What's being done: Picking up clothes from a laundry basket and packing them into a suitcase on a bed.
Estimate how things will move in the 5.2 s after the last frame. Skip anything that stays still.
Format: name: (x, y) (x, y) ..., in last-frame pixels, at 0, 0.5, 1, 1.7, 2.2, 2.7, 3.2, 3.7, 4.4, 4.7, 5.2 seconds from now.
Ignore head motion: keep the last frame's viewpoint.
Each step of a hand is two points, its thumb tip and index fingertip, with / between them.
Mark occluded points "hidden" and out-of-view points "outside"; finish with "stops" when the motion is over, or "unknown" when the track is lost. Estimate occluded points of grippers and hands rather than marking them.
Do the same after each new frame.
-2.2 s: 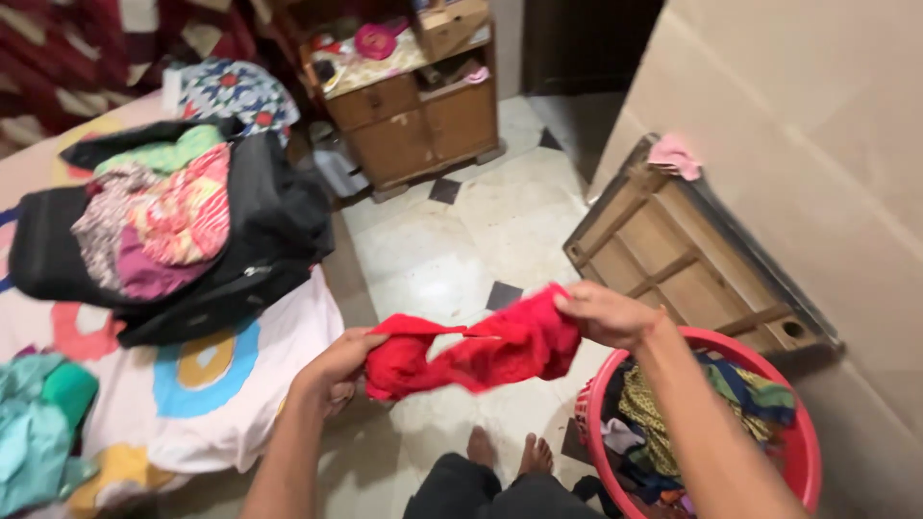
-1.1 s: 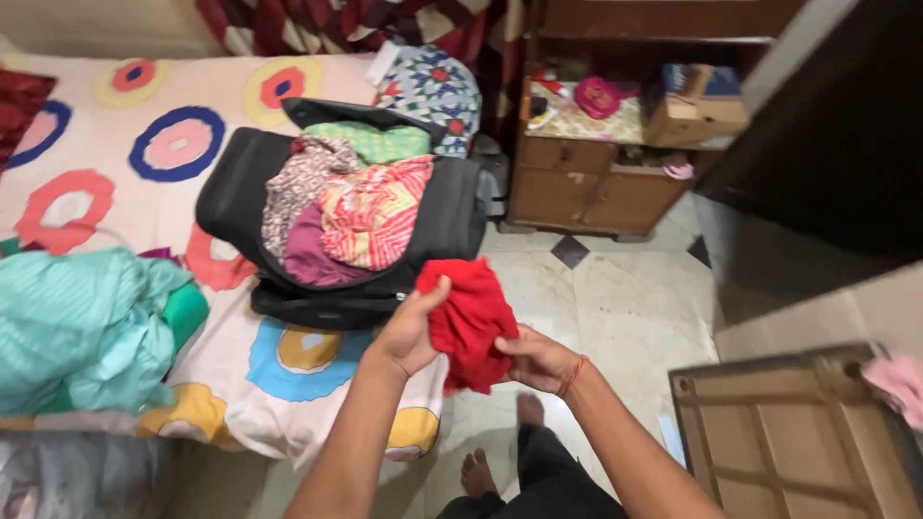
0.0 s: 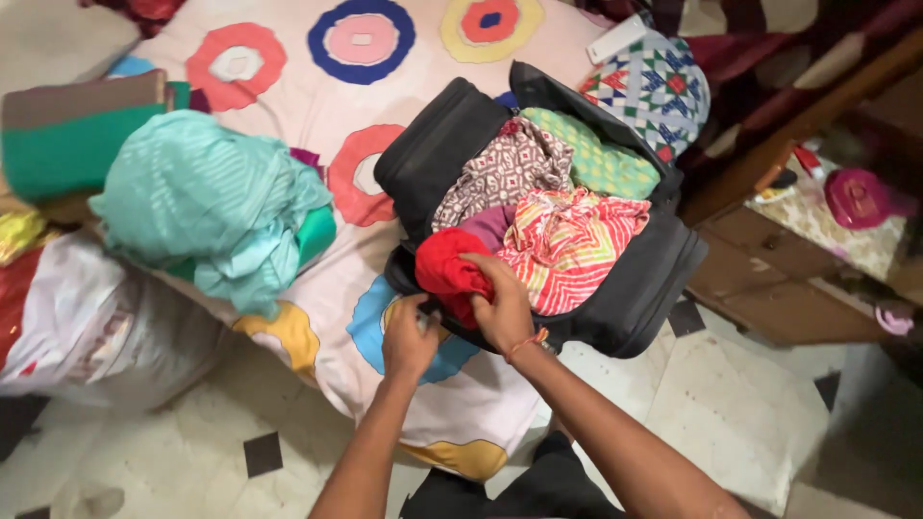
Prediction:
red garment: (453, 270) (440, 311) (439, 305) (458, 312) stops
left hand: (441, 312)/(429, 294) (416, 337)/(423, 323) (414, 327)/(418, 317) (436, 341)/(433, 310) (438, 375)/(440, 339) outside outside outside outside outside outside
right hand: (477, 297)/(465, 256) (459, 323)/(451, 307) (445, 326)/(451, 305) (486, 350)/(506, 335) (578, 503)/(584, 488) outside outside outside outside outside outside

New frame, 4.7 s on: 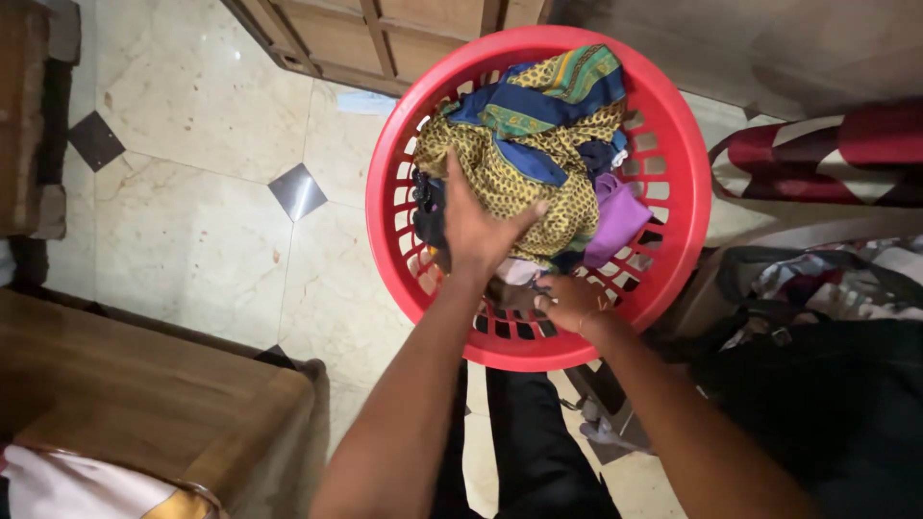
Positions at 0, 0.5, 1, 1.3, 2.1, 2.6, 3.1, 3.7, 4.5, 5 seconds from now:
blue shorts: (619, 153) (619, 153) (619, 153) (619, 153) (528, 166) (530, 201) (496, 396) outside outside outside
navy garment: (594, 157) (594, 157) (594, 157) (594, 157) hidden hidden (449, 347) outside hidden hidden
yellow patterned cloth with blue-green border: (516, 173) (535, 236) (521, 239) (528, 279) (528, 327) (528, 327) (528, 327) (528, 327) hidden hidden
left hand: (542, 210)/(455, 150) (569, 334)/(556, 317) (534, 198)/(496, 150) (508, 248)/(505, 238) (537, 159)/(498, 162) (517, 201)/(494, 177) (430, 308)/(466, 263) outside outside outside
right hand: (539, 301)/(540, 283) (545, 253)/(594, 195) (525, 305)/(522, 281) (539, 240)/(554, 221) (525, 227)/(541, 201) (578, 243)/(580, 244) (550, 310)/(531, 260) outside outside outside

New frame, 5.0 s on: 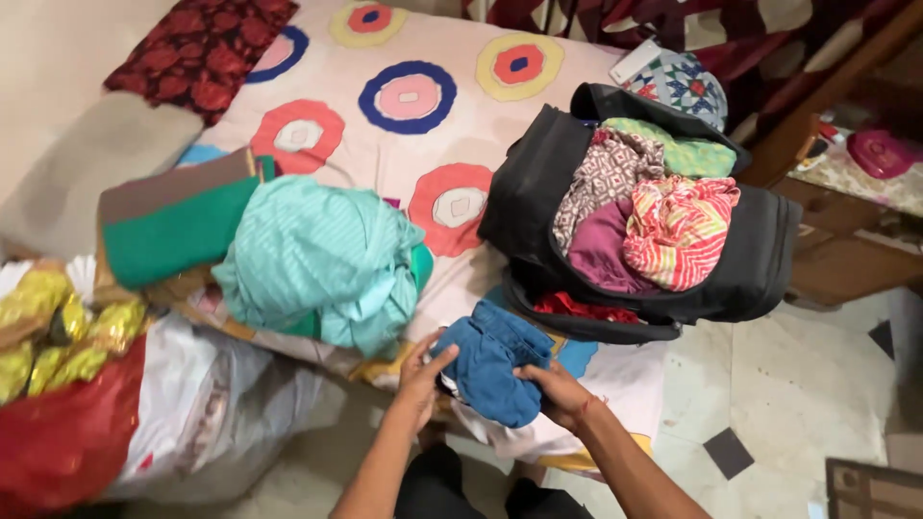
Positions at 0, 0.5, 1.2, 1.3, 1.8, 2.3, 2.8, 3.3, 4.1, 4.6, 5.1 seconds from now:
blue shorts: (493, 360) (485, 333) (488, 318) (499, 310) (562, 269) (554, 290) (558, 283) (563, 275) (574, 293) (558, 288) (545, 285)
black duffel bag strap: hidden hidden hidden hidden hidden hidden hidden hidden (596, 262) (582, 246) (651, 213)
left hand: (451, 352)/(437, 331) (459, 351)/(450, 333) (483, 323)/(484, 332) (490, 309)/(496, 314) (515, 274)/(509, 269) (535, 302)/(540, 282) (555, 290)/(537, 279) (553, 251)/(545, 261) (568, 287)/(570, 285) (568, 315)/(561, 301) (572, 318)/(577, 301)
right hand: (516, 369)/(506, 356) (491, 367)/(512, 352) (468, 364)/(505, 321) (490, 356)/(512, 318) (565, 304)/(560, 277) (548, 307)/(558, 310) (552, 319)/(554, 308) (562, 298)/(565, 303) (618, 261)/(617, 258) (606, 217)/(602, 200) (585, 318)/(589, 312)

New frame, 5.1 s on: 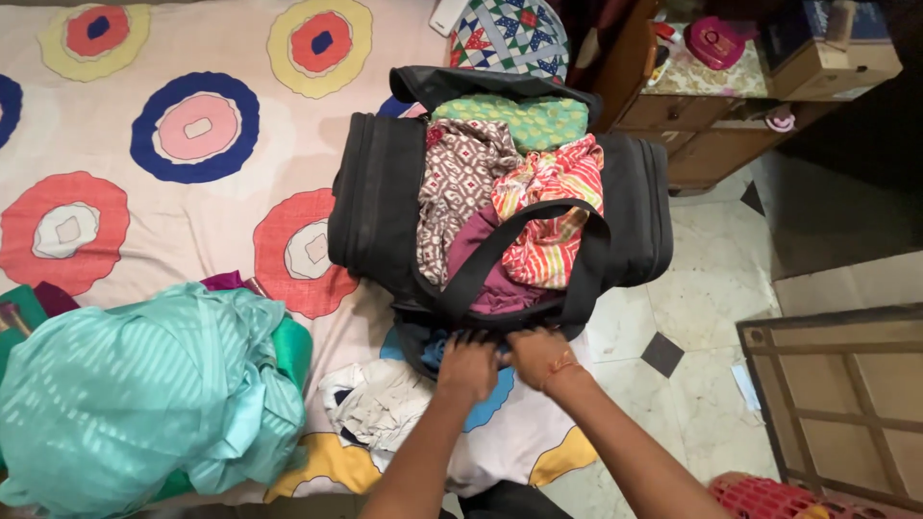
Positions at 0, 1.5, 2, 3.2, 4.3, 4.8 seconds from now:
off-white garment: (387, 402) (400, 416) (401, 458) (451, 330) (438, 335) (438, 335)
navy garment: (440, 443) (440, 443) (440, 443) (440, 443) (440, 443) (397, 409)
left hand: (496, 358)/(494, 333) (387, 400)/(377, 385) (401, 438)/(404, 414) (443, 347)/(441, 332) (390, 478)/(404, 405) (404, 421)/(405, 403)
right hand: (509, 367)/(511, 352) (446, 425)/(436, 408) (420, 459)/(418, 407) (455, 349)/(468, 334) (444, 408)/(449, 378) (448, 469)/(449, 442)

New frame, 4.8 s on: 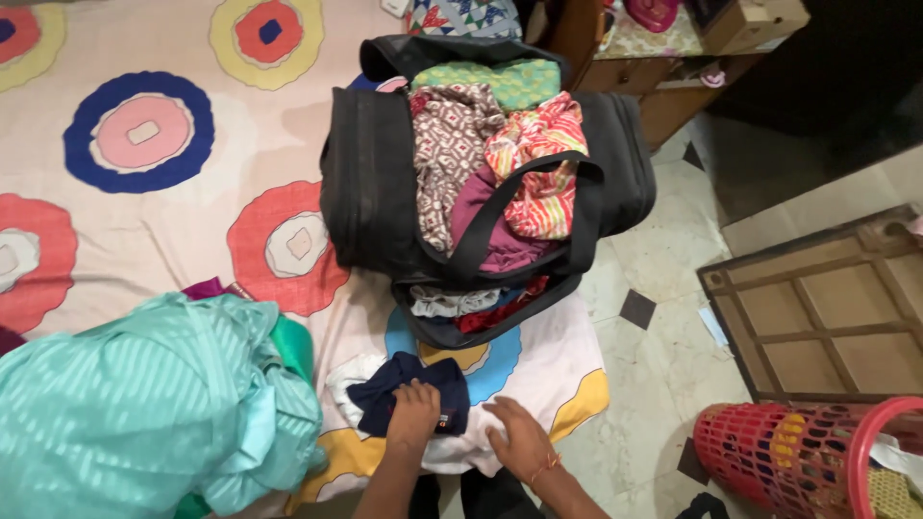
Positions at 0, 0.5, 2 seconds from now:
navy garment: (411, 394) (476, 406) (534, 295)
left hand: (426, 400)/(423, 383) (459, 396)/(466, 377) (534, 341)/(518, 287)
right hand: (490, 428)/(485, 402) (487, 412)/(492, 370) (534, 298)/(537, 287)

